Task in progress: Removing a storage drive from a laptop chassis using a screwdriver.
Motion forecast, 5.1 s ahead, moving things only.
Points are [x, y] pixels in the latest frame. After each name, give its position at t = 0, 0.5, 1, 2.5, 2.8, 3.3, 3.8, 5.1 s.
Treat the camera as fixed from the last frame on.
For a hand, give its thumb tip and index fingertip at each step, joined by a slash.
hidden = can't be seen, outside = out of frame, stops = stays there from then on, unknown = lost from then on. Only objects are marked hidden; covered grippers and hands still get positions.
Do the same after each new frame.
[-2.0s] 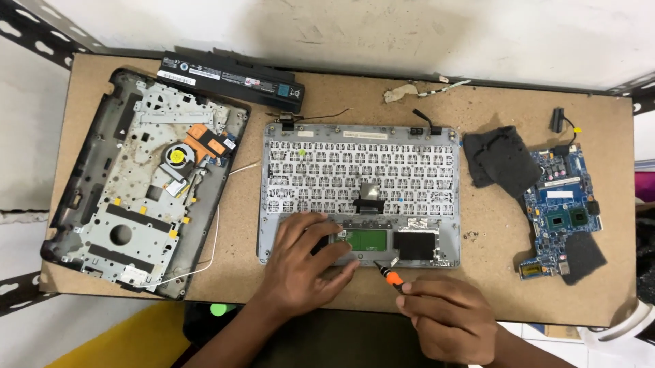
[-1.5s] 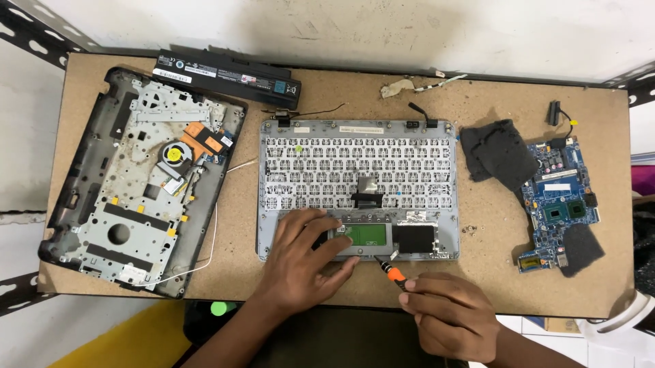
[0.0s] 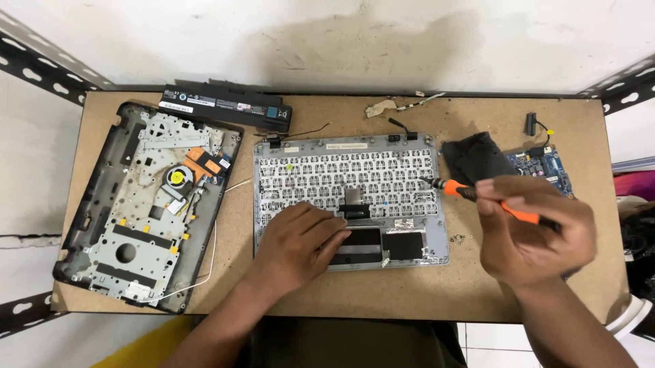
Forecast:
orange and black screwdriver: [492, 202] [450, 191] [437, 196] [438, 192] [438, 189] [440, 180] [443, 199] [443, 201]
silver touchpad with green circuit back: [343, 224] [327, 216] [321, 206] [319, 202] [318, 201] [305, 187] stops
left hand: [350, 233]/[347, 227] [324, 212]/[327, 207] [309, 200]/[320, 196] [317, 205]/[321, 189] [313, 209]/[319, 188] [295, 197]/[285, 168] [282, 188]/[286, 166] [278, 179]/[289, 158]
right hand: [485, 196]/[514, 201] [446, 181]/[473, 162] [438, 185]/[462, 158] [438, 188]/[460, 157] [435, 192]/[460, 156] [443, 180]/[470, 140] [436, 187]/[448, 150] [439, 189]/[456, 152]

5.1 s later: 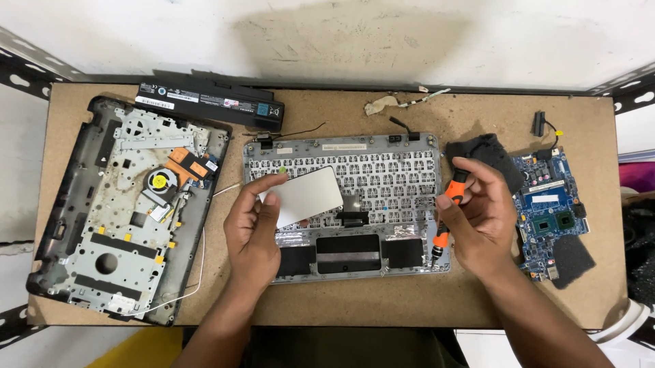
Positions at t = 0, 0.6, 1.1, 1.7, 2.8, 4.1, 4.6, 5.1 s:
orange and black screwdriver: [448, 210] [449, 211] [448, 212] [446, 211] [445, 210] [475, 190] [489, 183] [474, 186]
left hand: [273, 191]/[285, 168] [277, 199]/[286, 175] [293, 207]/[282, 179] [305, 215]/[281, 176] [309, 219]/[279, 170] stops
right hand: [445, 197]/[464, 158] [445, 196]/[468, 159] [444, 195]/[465, 160] [443, 195]/[463, 160] [441, 198]/[458, 163] [468, 174]/[489, 134] [491, 159]/[512, 126] [473, 165]/[493, 138]

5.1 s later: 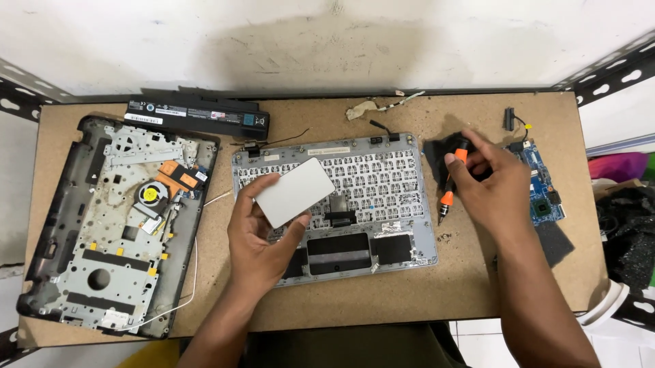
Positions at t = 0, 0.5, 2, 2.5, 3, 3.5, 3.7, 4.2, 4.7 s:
orange and black screwdriver: [452, 179] [440, 185] [434, 196] stops
silver touchpad with green circuit back: [294, 192] [287, 192] [288, 203] [266, 194] [276, 197] [276, 195] [277, 194] [306, 171] [323, 144]
black cleaning cloth: [444, 156] [444, 156] [488, 190] [505, 211] [522, 205] [503, 226] [479, 217] [441, 193] [343, 135]
left hand: [301, 220]/[271, 178] [295, 220]/[263, 178] [293, 226]/[269, 181] [275, 215]/[248, 177] [277, 216]/[251, 178] [282, 212]/[260, 179] [283, 212]/[262, 175] [312, 194]/[296, 147] [332, 165]/[315, 120]
right hand: [450, 160]/[466, 133] [430, 170]/[447, 145] [495, 154]/[493, 151] [464, 167]/[483, 150] [475, 175]/[481, 146] [483, 186]/[466, 169] [471, 192]/[468, 167] [445, 172]/[473, 131] [354, 168]/[358, 146]

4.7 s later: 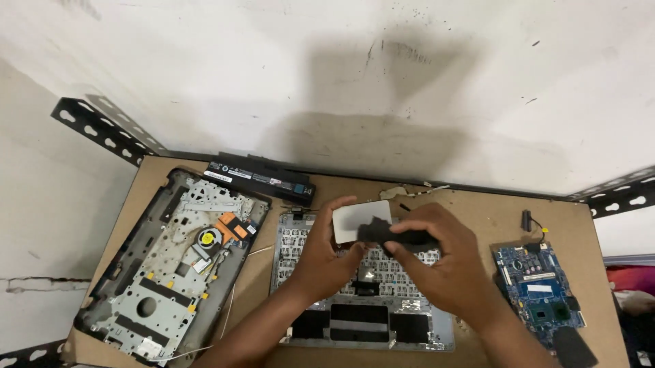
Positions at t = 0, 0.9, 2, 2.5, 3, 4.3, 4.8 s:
silver touchpad with green circuit back: [362, 222] [356, 185] [379, 166] [385, 169] [383, 166] [390, 169] [390, 169]
black cleaning cloth: [395, 235] [371, 191] [408, 171] [392, 178] [421, 166] [423, 172] [395, 175]
left hand: [368, 240]/[358, 201] [343, 164]/[361, 165] [369, 155]/[387, 146] [373, 153]/[391, 146] [367, 147]/[387, 143] [376, 155]/[394, 148] [375, 151]/[397, 147]
right hand: [388, 248]/[393, 230] [365, 190]/[369, 180] [406, 171]/[405, 160] [391, 176]/[390, 165] [425, 169]/[424, 157] [436, 170]/[418, 164] [390, 176]/[394, 168]

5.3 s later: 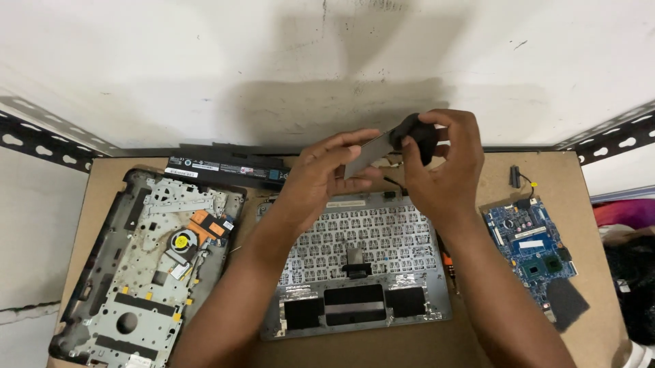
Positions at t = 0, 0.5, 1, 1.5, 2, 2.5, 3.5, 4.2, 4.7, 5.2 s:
silver touchpad with green circuit back: [370, 152] [370, 145] [367, 143] [364, 151] [364, 159] [363, 160] [348, 156] [353, 173] stops
black cleaning cloth: [414, 137] [391, 165] [391, 187] [393, 180] [394, 185] [394, 186] [392, 205] [353, 233] [354, 238] [355, 240]
left hand: [361, 147]/[377, 124] [372, 163]/[356, 128] [377, 178]/[353, 109] [360, 163]/[345, 117] [357, 160]/[356, 128] [358, 161]/[355, 132] [341, 158]/[338, 146] [349, 173]/[344, 168] [350, 177]/[345, 172] [354, 179]/[339, 172]
right hand: [411, 137]/[423, 115] [391, 145]/[398, 136] [376, 158]/[368, 159] [372, 165]/[369, 168] [375, 163]/[369, 165] [379, 165]/[372, 164] [363, 200]/[374, 208] [331, 227]/[339, 223] [333, 233]/[341, 231] [334, 240]/[345, 234]

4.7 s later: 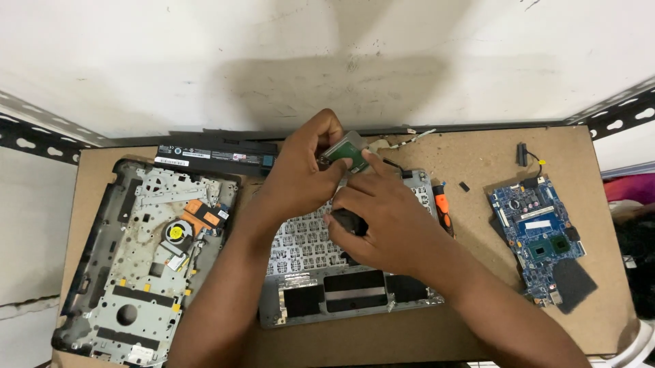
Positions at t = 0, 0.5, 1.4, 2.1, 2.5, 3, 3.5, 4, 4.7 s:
silver touchpad with green circuit back: [346, 153] [347, 153] [347, 156] [348, 155] [349, 156] [347, 154] [346, 154] [344, 152] [331, 153]
black cleaning cloth: [349, 221] [350, 223] [350, 227] [350, 227] [351, 226] [351, 232] [352, 226] [351, 228] [393, 179]
left hand: [343, 157]/[337, 152] [347, 159]/[331, 152] [347, 161]/[330, 155] [348, 161]/[339, 154] [347, 163]/[337, 156] [351, 161]/[339, 154] [354, 158]/[339, 155] [354, 154]/[365, 148] [331, 153]/[348, 147]
right hand: [327, 217]/[335, 214] [327, 223]/[338, 217] [326, 226]/[337, 222] [326, 227]/[333, 221] [327, 226]/[338, 222] [325, 231]/[337, 225] [327, 225]/[342, 219] [325, 228]/[339, 222] [372, 173]/[369, 188]

